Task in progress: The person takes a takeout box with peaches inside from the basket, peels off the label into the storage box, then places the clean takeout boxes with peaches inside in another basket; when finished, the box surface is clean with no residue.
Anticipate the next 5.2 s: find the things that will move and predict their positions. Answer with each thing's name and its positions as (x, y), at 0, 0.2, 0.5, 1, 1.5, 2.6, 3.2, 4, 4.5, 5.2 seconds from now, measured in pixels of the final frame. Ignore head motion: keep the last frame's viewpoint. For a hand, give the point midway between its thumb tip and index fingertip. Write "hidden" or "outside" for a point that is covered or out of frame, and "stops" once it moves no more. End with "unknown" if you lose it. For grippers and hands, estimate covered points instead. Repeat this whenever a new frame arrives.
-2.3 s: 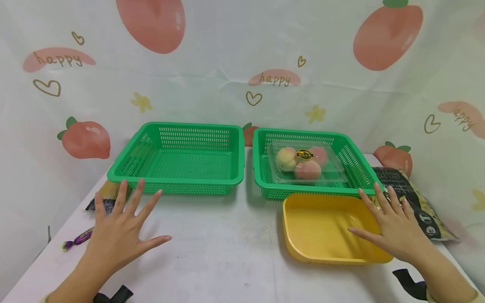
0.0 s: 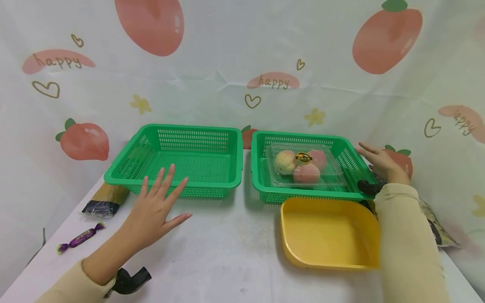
clear plastic takeout box of peaches: (305, 166) (305, 166) (305, 166) (305, 166) (305, 166) (305, 166) (305, 167) (307, 165) (308, 163) (303, 151)
black and gold label sticker: (304, 157) (304, 157) (304, 157) (304, 157) (304, 157) (304, 157) (303, 158) (306, 157) (308, 156) (301, 140)
left hand: (186, 197) (191, 192) (201, 185) (233, 166) (263, 146) (270, 150) (274, 153) (276, 152) (277, 147) (267, 136)

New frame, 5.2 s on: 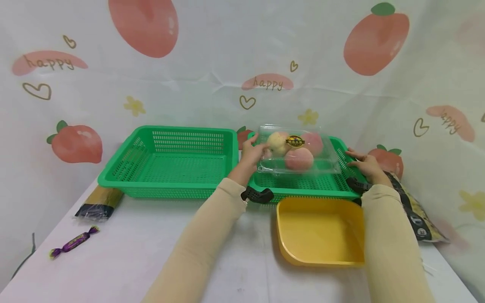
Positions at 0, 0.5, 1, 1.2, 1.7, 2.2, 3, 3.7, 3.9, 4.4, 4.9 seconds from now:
clear plastic takeout box of peaches: (297, 151) (292, 148) (275, 165) (269, 174) (248, 205) (231, 226) (229, 236) stops
black and gold label sticker: (296, 141) (289, 138) (272, 153) (267, 164) (247, 192) (230, 213) (230, 223) (229, 227) (228, 225) stops
left hand: (262, 137) (251, 134) (232, 145) (225, 152) (203, 177) (185, 200) (187, 212) (185, 221) (185, 220) (187, 219) (199, 209)
right hand: (345, 158) (346, 158) (346, 158) (346, 158) (346, 158) (346, 157) (346, 158) (346, 158) (346, 157) (346, 157) (344, 147)

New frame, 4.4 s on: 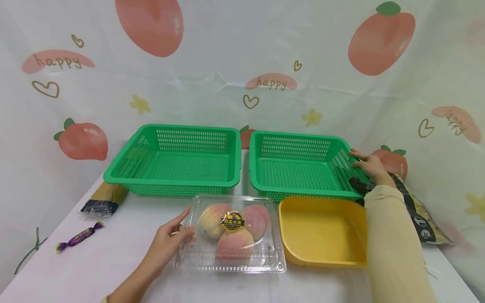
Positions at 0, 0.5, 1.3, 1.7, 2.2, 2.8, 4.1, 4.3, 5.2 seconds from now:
left hand: (190, 217) (202, 207) (209, 208) stops
right hand: (350, 157) (347, 147) (305, 146) (277, 156) (250, 176) (229, 205) (226, 217) (227, 217) (229, 214)

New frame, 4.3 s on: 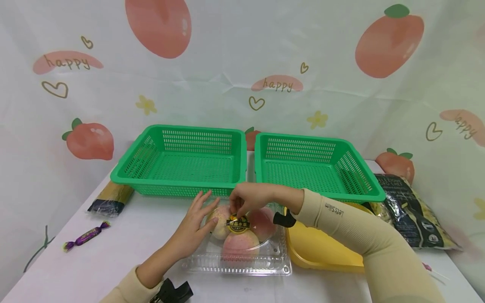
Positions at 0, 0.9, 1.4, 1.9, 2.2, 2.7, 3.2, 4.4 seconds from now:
black and gold label sticker: (238, 224) (238, 222) (240, 214) (249, 210) (258, 208) (272, 206) (289, 209) (311, 225)
right hand: (233, 219) (235, 216) (237, 207) (248, 204) (258, 203) (273, 202) (291, 206) (313, 220)

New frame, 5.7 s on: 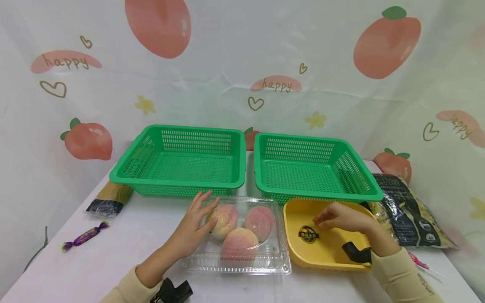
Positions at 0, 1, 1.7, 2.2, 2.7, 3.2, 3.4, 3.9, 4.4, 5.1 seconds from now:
clear plastic takeout box of peaches: (238, 235) (238, 235) (238, 235) (238, 235) (238, 235) (238, 235) (238, 235) (236, 235) (236, 236) (203, 250)
right hand: (314, 227) (286, 191) (242, 149) (227, 131) (230, 128) (234, 139) stops

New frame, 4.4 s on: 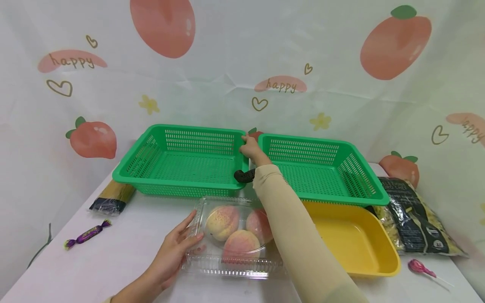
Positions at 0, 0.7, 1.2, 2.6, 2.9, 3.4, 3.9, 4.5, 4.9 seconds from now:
clear plastic takeout box of peaches: (237, 237) (204, 251) (177, 242) (173, 154) (178, 142) (186, 138) (195, 146) (202, 150) (203, 150)
left hand: (195, 223) (154, 243) (114, 245) (117, 141) (127, 125) (149, 116) (165, 121) (175, 125) (177, 126)

